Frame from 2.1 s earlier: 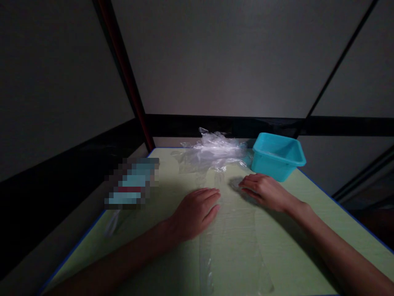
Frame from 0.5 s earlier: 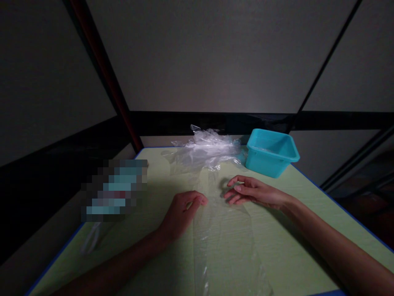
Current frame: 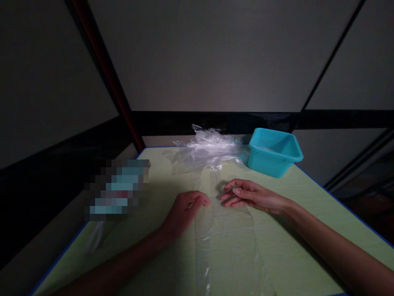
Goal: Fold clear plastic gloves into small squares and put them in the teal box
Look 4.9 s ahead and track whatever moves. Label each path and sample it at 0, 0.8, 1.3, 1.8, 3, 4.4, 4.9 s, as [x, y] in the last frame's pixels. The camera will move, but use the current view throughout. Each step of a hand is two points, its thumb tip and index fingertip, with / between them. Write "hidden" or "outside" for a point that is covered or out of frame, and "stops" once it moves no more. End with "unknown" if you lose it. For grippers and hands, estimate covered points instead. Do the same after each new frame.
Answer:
left hand: [205, 197]/[211, 207] [213, 224]/[219, 197] [216, 233]/[223, 202] [218, 236]/[223, 203] [221, 277]/[241, 235] [190, 186]/[193, 186] [206, 196]/[213, 200]

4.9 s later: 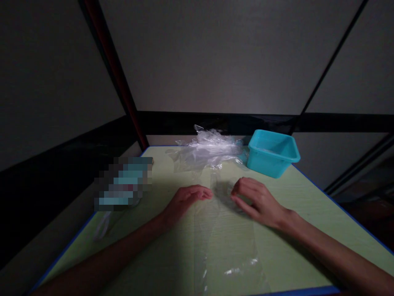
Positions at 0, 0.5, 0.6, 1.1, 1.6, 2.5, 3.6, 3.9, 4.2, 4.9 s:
clear plastic glove: [226, 227] [225, 230] [225, 230] [219, 223] [220, 204] [220, 202] [220, 200] stops
left hand: [205, 192]/[212, 196] [215, 204]/[231, 210] [215, 204]/[232, 211] [215, 204]/[233, 213] [198, 175]/[226, 201] [206, 183]/[214, 177] [205, 189]/[210, 185] [209, 189]/[215, 188] [209, 187]/[212, 186] [210, 191]/[215, 187]
right hand: [235, 200]/[234, 203] outside outside [243, 258]/[243, 264] [230, 190]/[235, 194] [231, 186]/[235, 191] [236, 185]/[239, 190] [236, 184]/[239, 190] [236, 182]/[237, 187] [236, 180]/[239, 185]

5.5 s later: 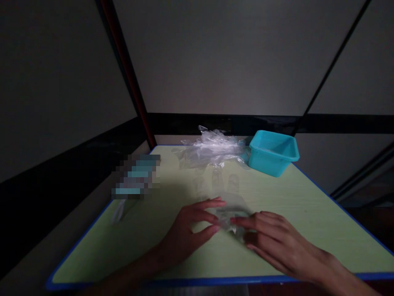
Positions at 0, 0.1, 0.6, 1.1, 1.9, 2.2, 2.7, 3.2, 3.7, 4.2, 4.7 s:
clear plastic glove: [224, 210] [225, 216] [226, 233] [226, 234] [224, 228] [224, 228] [224, 228] [225, 226] [224, 226] [225, 220] [226, 208]
left hand: [218, 227]/[223, 230] [218, 248]/[225, 252] outside outside/[223, 244] outside/[236, 248] outside/[237, 256] [219, 295]/[238, 259] [216, 295]/[243, 264] [220, 288]/[251, 262] [226, 258]/[257, 240] [217, 200]/[236, 211]
right hand: [253, 247]/[248, 248] [255, 264]/[249, 264] outside [258, 284]/[239, 255] [260, 291]/[232, 249] [261, 290]/[231, 251] outside/[231, 253] outside/[233, 244] [263, 270]/[232, 245] [261, 242]/[233, 228] [247, 204]/[228, 204]

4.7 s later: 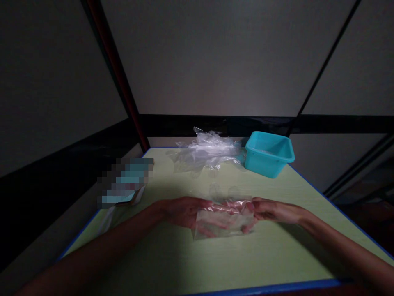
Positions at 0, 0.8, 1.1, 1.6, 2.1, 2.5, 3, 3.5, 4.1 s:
clear plastic glove: [223, 214] [221, 211] [222, 212] [222, 210] [221, 209] [221, 207] [219, 203] stops
left hand: [213, 207]/[234, 217] [206, 191]/[226, 196] [208, 191]/[226, 196] [208, 189]/[225, 194] [208, 189]/[225, 192] [207, 186]/[224, 186] [205, 188]/[218, 181] [201, 184]/[195, 168] [199, 184]/[193, 165]
right hand: [245, 209]/[225, 210] [246, 204]/[226, 193] [248, 206]/[228, 190] [246, 199]/[235, 171] [237, 199]/[227, 190] [238, 199]/[228, 186] [235, 197]/[227, 185] [233, 192]/[227, 183] [234, 192]/[226, 189]

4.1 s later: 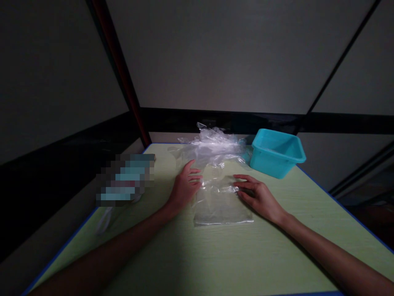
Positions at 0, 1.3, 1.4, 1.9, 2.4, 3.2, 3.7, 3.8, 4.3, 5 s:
left hand: [202, 183]/[196, 162] [193, 191]/[201, 176] [193, 190]/[200, 175] [193, 191]/[199, 175] [193, 191]/[199, 176] [225, 240]/[243, 220] [225, 246]/[244, 227] [224, 247]/[243, 228] [203, 247]/[222, 233] [185, 239]/[187, 241]
right hand: [240, 192]/[231, 188] [216, 273]/[196, 220] [216, 273]/[196, 221] [216, 273]/[193, 225] [218, 274]/[194, 225] [244, 224]/[230, 183] [246, 225]/[231, 183] stops

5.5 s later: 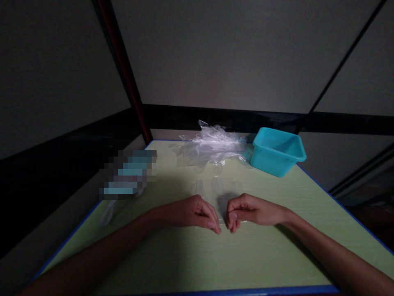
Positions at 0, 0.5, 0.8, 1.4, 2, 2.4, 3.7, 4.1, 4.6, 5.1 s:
clear plastic glove: [219, 201] [220, 202] [219, 202] [220, 202] [221, 202] [221, 202] [220, 200] [220, 200] [220, 197] [220, 190]
left hand: [220, 229]/[223, 239] [205, 224]/[205, 237] [202, 230]/[199, 240] [198, 232]/[197, 224] [203, 238]/[199, 222] [204, 238]/[199, 223] [208, 232]/[201, 225] [208, 230]/[201, 225] [202, 215]/[201, 220] [205, 203]/[202, 209]
right hand: [229, 219]/[233, 230] [244, 220]/[251, 225] [251, 219]/[255, 220] [259, 222]/[257, 229] [252, 219]/[253, 226] [257, 219]/[257, 227] [253, 210]/[251, 215] [252, 208]/[253, 215] [247, 209]/[243, 207] [238, 204]/[224, 200]

